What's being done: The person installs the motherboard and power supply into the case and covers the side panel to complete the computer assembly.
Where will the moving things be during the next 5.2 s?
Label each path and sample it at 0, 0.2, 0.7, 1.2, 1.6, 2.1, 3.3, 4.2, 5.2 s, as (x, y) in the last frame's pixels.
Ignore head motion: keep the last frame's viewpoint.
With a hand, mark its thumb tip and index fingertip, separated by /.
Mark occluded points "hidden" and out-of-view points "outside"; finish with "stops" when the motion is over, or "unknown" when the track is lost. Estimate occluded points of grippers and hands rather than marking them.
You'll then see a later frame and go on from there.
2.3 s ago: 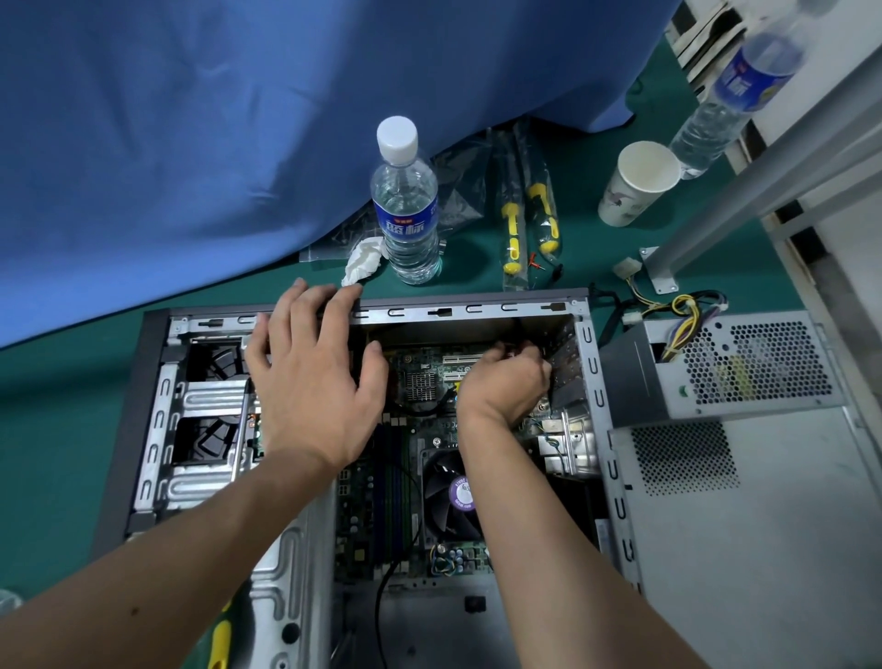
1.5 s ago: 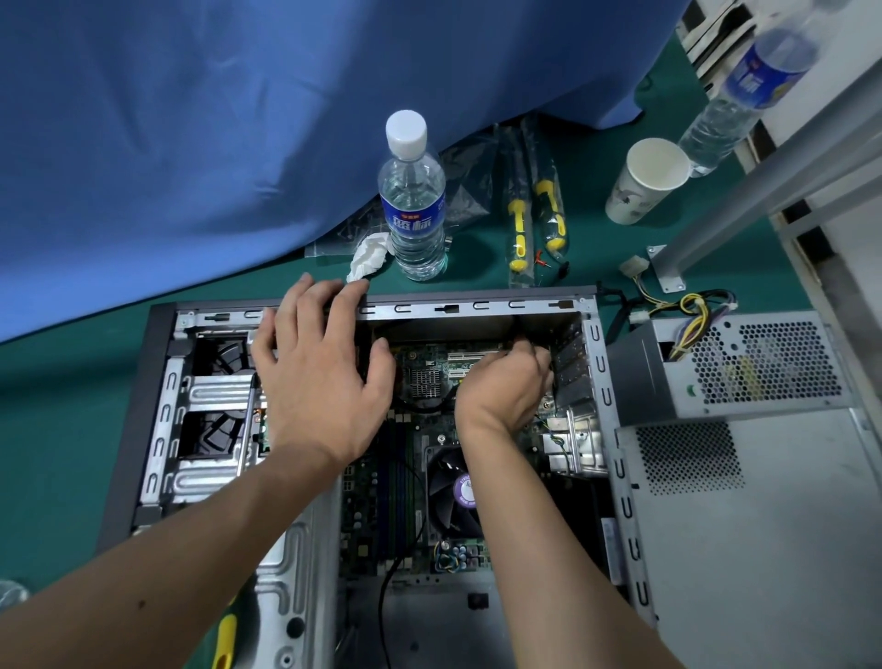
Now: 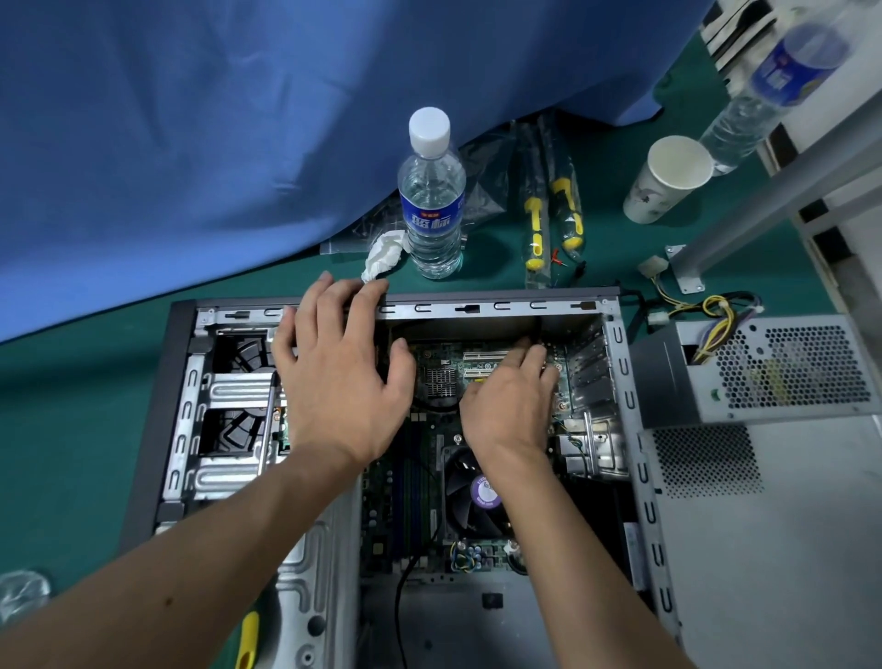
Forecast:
black cable with yellow connector: (449, 407) (449, 407) (449, 407) (449, 407) (449, 407) (449, 407) hidden (455, 377) (452, 388)
left hand: (396, 342)/(378, 285) (398, 341)/(379, 287) (399, 340)/(378, 285) (397, 340)/(377, 286) (397, 344)/(376, 285) (398, 343)/(375, 284) (461, 436)/(466, 392) (464, 399)/(446, 371) (468, 389)/(470, 374)
right hand: (479, 374)/(525, 343) (505, 365)/(550, 343) (498, 366)/(531, 351) (501, 383)/(544, 345) (505, 381)/(537, 359) (512, 393)/(537, 356) (560, 284)/(564, 297) stops

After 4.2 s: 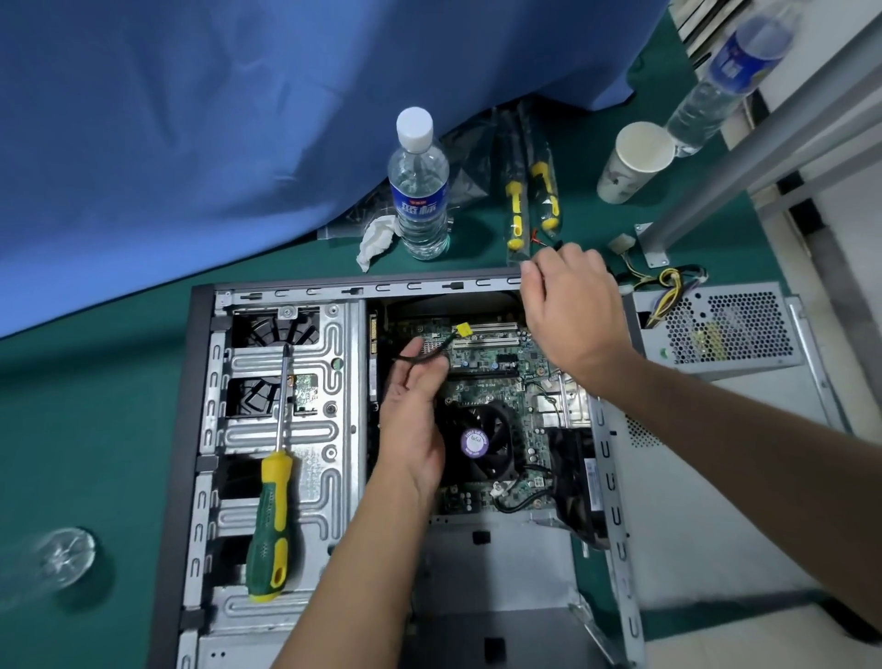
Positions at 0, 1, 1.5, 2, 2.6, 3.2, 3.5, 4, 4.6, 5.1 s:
black cable with yellow connector: (444, 346) (442, 358) (428, 349) (430, 353) (417, 347) (395, 339) stops
left hand: (452, 365)/(436, 342) (456, 357)/(457, 344) (447, 352)/(433, 349) (445, 349)/(435, 345) (422, 339)/(422, 344) (408, 330)/(396, 335) (407, 326)/(396, 331) (408, 325)/(386, 335) (406, 326)/(389, 338) (410, 327)/(411, 337)

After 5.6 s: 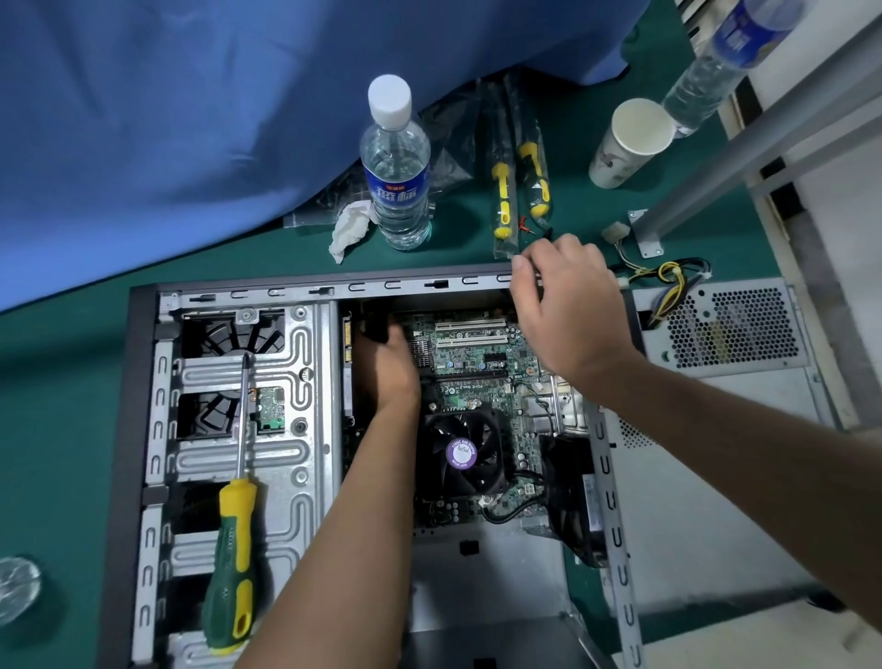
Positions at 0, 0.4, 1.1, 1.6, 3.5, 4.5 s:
left hand: (387, 323)/(387, 342) (392, 322)/(408, 345) (380, 321)/(379, 339) (362, 331)/(357, 335) unknown

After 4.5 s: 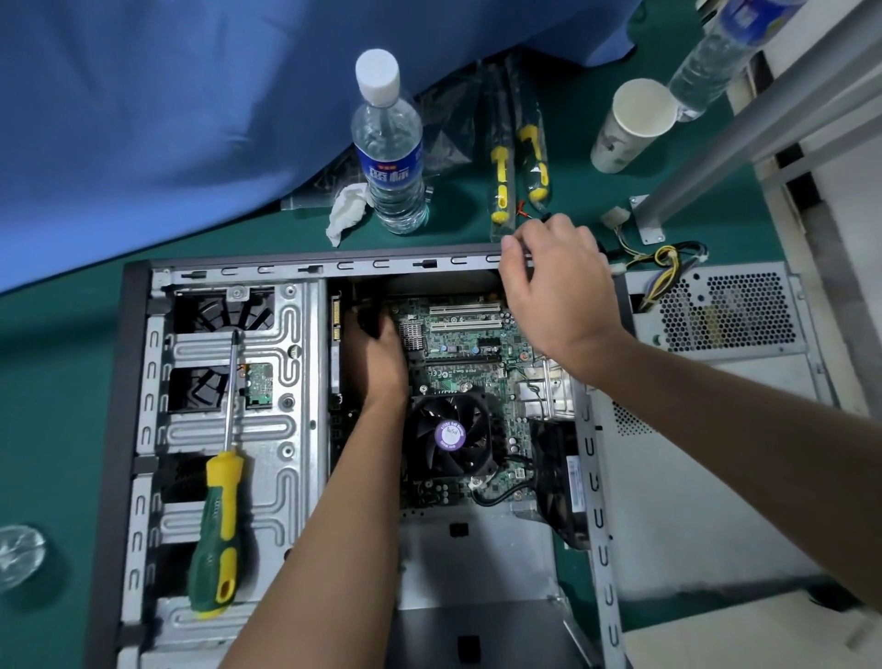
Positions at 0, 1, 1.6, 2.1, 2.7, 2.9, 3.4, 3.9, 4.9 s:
left hand: (377, 308)/(366, 299) (375, 307)/(353, 309) (378, 305)/(352, 309) (374, 303)/(346, 305) (376, 304)/(361, 304) (378, 304)/(365, 304) (378, 304)/(350, 303) stops

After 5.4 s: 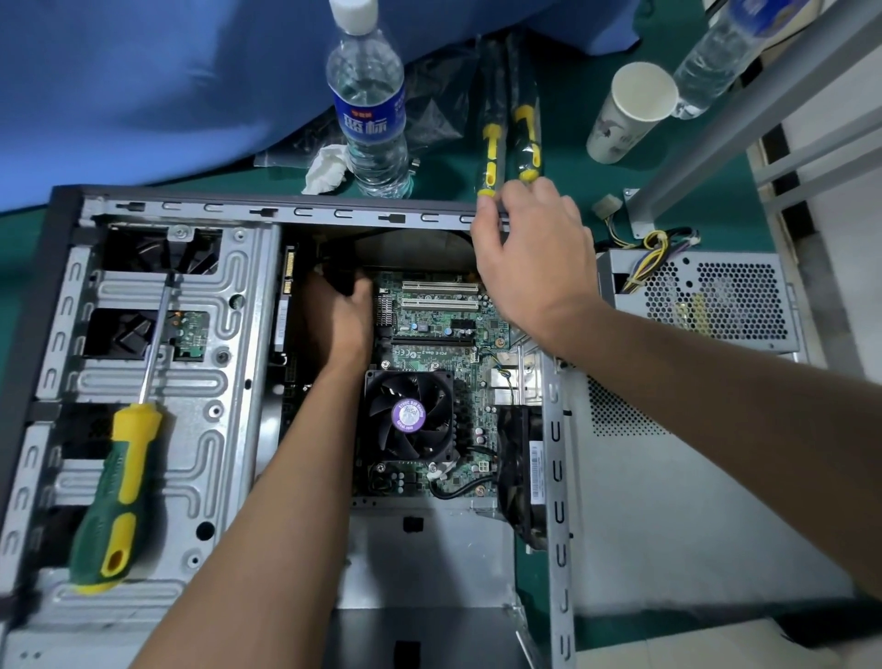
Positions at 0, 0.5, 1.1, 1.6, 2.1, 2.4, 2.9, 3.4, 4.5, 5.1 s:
left hand: (350, 271)/(321, 270) (359, 265)/(338, 275) (357, 264)/(343, 276) (350, 275)/(338, 279) (356, 274)/(340, 277) (351, 272)/(334, 279) (352, 275)/(339, 284) (355, 271)/(334, 275) (348, 271)/(318, 273) (347, 274)/(333, 278)

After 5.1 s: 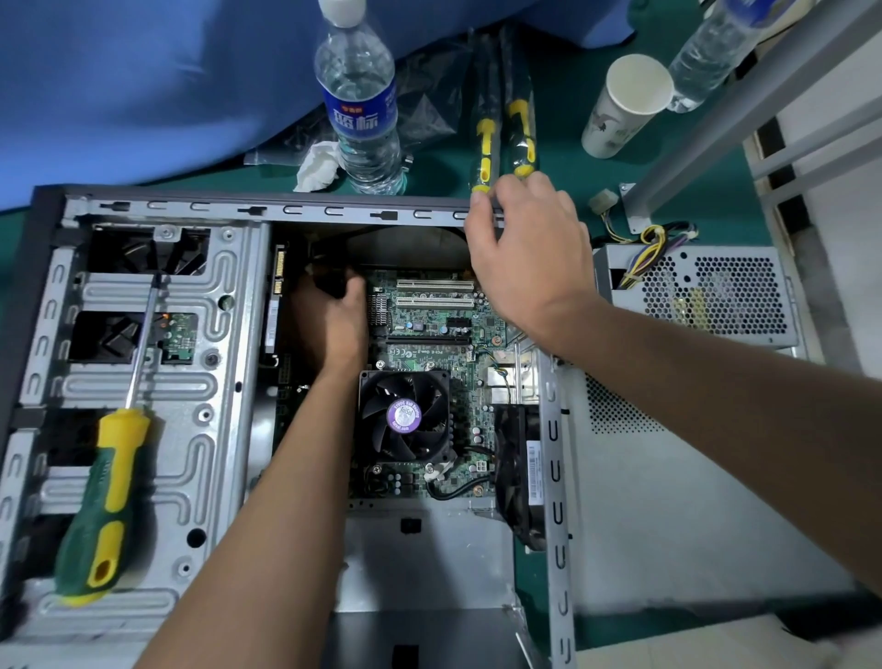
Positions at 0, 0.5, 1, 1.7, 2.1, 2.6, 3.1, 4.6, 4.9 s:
left hand: (340, 273)/(326, 278) (343, 269)/(325, 274) (339, 268)/(316, 267) (330, 264)/(311, 271) (340, 267)/(321, 269) (339, 273)/(321, 276) (343, 271)/(317, 280) (355, 302)/(345, 290) (273, 355)/(278, 295)

